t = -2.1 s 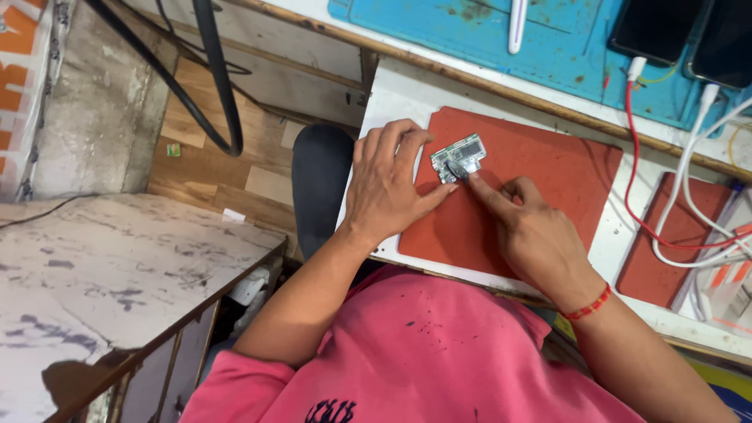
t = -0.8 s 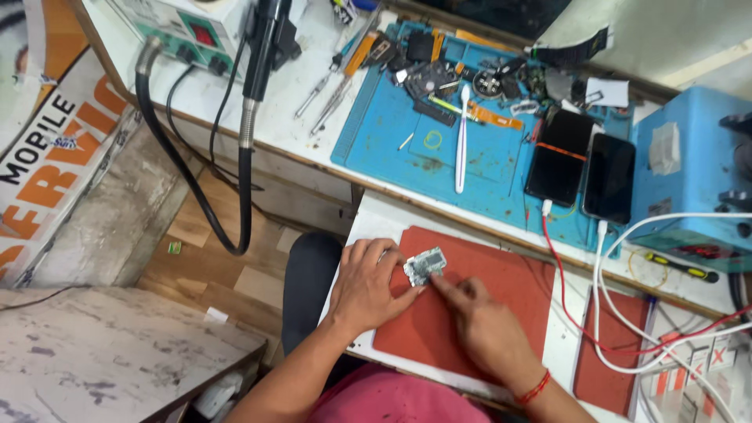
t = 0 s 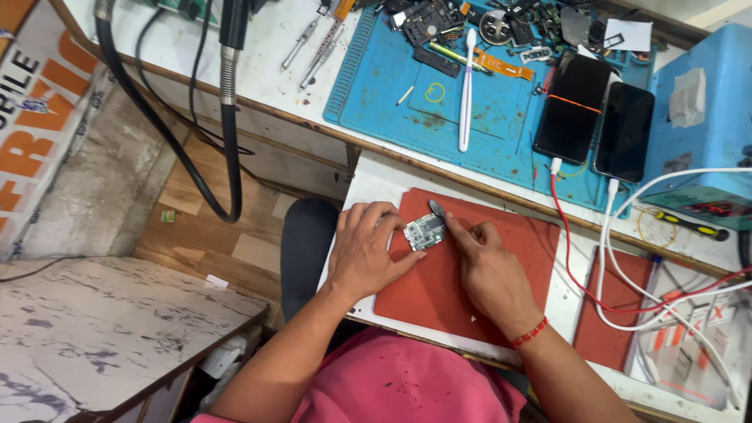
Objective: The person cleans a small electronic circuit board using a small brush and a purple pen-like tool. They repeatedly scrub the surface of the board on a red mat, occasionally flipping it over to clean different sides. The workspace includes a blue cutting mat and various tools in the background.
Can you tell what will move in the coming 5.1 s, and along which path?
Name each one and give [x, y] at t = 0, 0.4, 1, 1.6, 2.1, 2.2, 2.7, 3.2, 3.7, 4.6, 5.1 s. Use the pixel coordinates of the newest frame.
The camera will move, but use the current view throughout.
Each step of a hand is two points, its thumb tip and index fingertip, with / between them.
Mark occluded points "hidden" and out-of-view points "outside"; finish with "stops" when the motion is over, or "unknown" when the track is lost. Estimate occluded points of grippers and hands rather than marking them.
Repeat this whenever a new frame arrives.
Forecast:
purple toothbrush: [443, 215] [423, 235] [432, 222] [439, 237] [436, 232] [444, 221] [445, 219] [440, 228] [424, 223] [432, 226] [423, 230]

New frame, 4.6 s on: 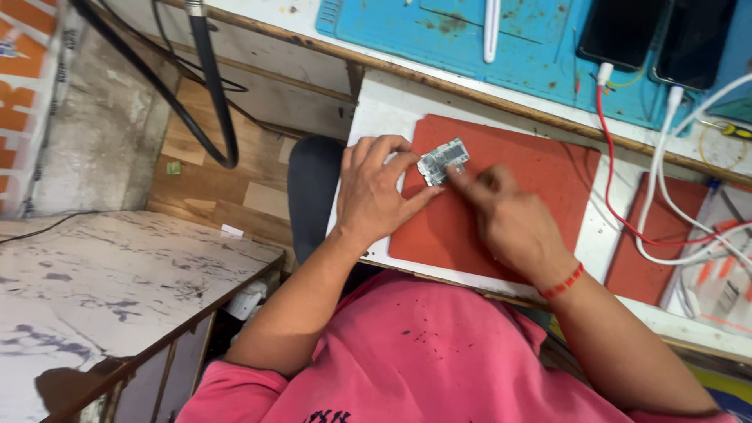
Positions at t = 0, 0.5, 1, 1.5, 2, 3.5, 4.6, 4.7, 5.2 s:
purple toothbrush: [447, 168] [437, 173] [451, 168] [444, 170] [441, 169] [450, 179] [460, 150] [451, 167] [449, 168]

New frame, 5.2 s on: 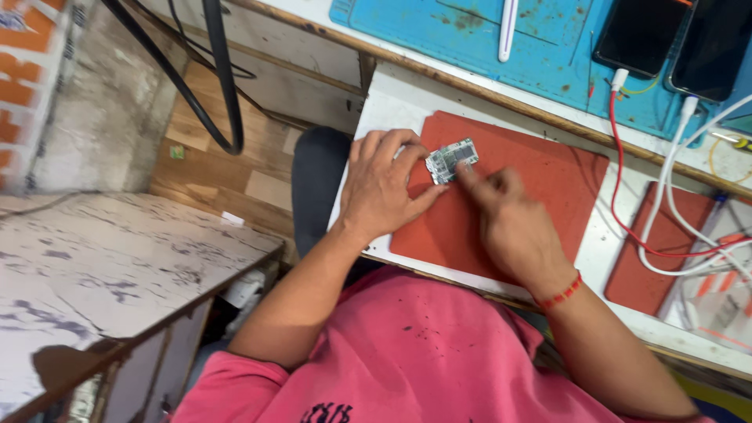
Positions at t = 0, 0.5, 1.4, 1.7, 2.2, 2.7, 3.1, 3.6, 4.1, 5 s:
purple toothbrush: [457, 166] [447, 172] [459, 153] [470, 161] [452, 164] [457, 157] [459, 181] [440, 174] [461, 160] [446, 168]
right hand: [486, 204]/[459, 169] [491, 210]/[463, 166] [488, 193]/[467, 158] [503, 196]/[477, 154] [489, 192]/[463, 156] [493, 192]/[467, 152] [497, 218]/[459, 175] [485, 211]/[454, 172] [500, 202]/[471, 159] [496, 196]/[461, 159]

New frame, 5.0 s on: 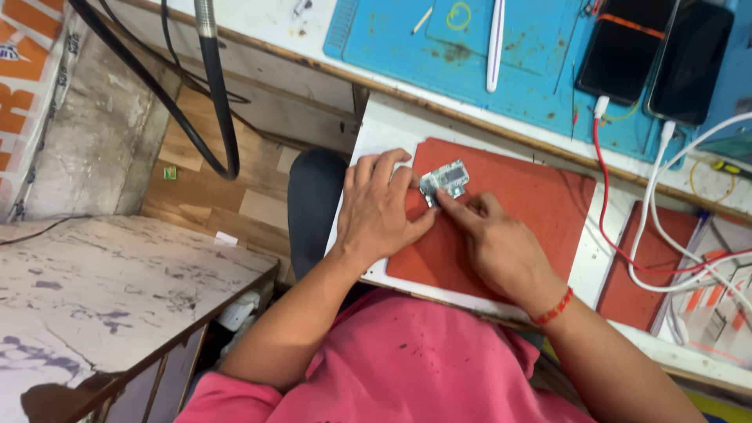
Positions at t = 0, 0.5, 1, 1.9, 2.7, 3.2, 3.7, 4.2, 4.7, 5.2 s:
purple toothbrush: [436, 192] [446, 199] [459, 164] [455, 177] [740, 181] [718, 87] [447, 193] [439, 188] [517, 185] [486, 238]
right hand: [485, 219]/[451, 183] [482, 235]/[450, 194] [487, 214]/[458, 179] [484, 230]/[456, 192] [698, 225]/[734, 204] [716, 148]/[731, 98] [483, 229]/[459, 192] [471, 226]/[445, 192] [515, 203]/[507, 180] [501, 227]/[483, 187]

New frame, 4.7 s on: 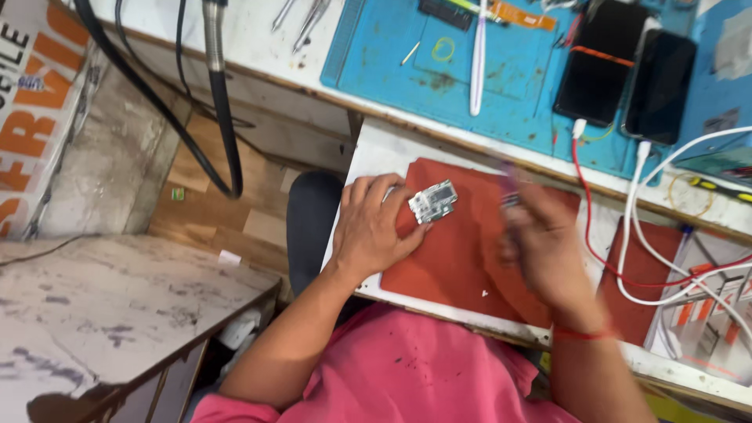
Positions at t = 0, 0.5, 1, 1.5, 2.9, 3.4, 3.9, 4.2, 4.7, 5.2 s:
purple toothbrush: [510, 197] [479, 249] [432, 212] [445, 189] [456, 186] [453, 186] [449, 200] [435, 213] [470, 202] [440, 211]
right hand: [508, 214]/[500, 192] [493, 238]/[477, 199] [456, 248]/[434, 216] [477, 242]/[446, 207] [484, 238]/[456, 196] [477, 237]/[453, 200] [483, 245]/[453, 206] [479, 244]/[447, 204] [500, 252]/[479, 202] [474, 250]/[445, 213]

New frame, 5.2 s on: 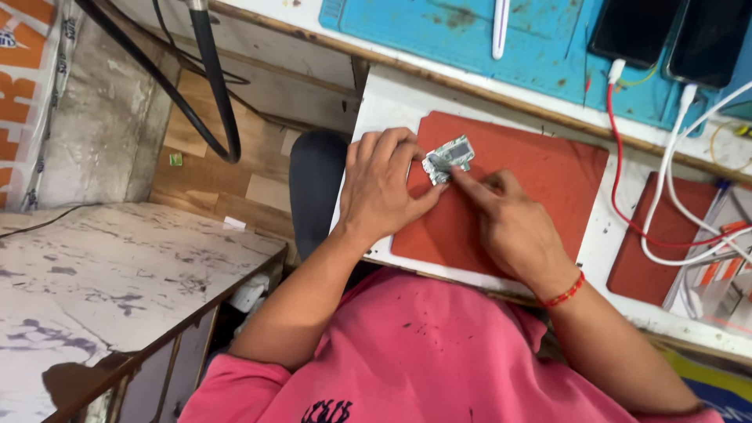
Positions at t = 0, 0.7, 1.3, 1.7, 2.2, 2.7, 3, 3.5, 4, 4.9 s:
purple toothbrush: [449, 168] [441, 157] [468, 148] [449, 165] [445, 164] [452, 159] [464, 142] [454, 141] [424, 158] [465, 141]
right hand: [485, 208]/[454, 169] [481, 195]/[453, 157] [502, 185]/[478, 152] [483, 201]/[456, 169] [484, 203]/[449, 168] [487, 196]/[456, 162] [500, 186]/[474, 147] [489, 187]/[465, 147] [467, 203]/[434, 167] [494, 184]/[473, 146]

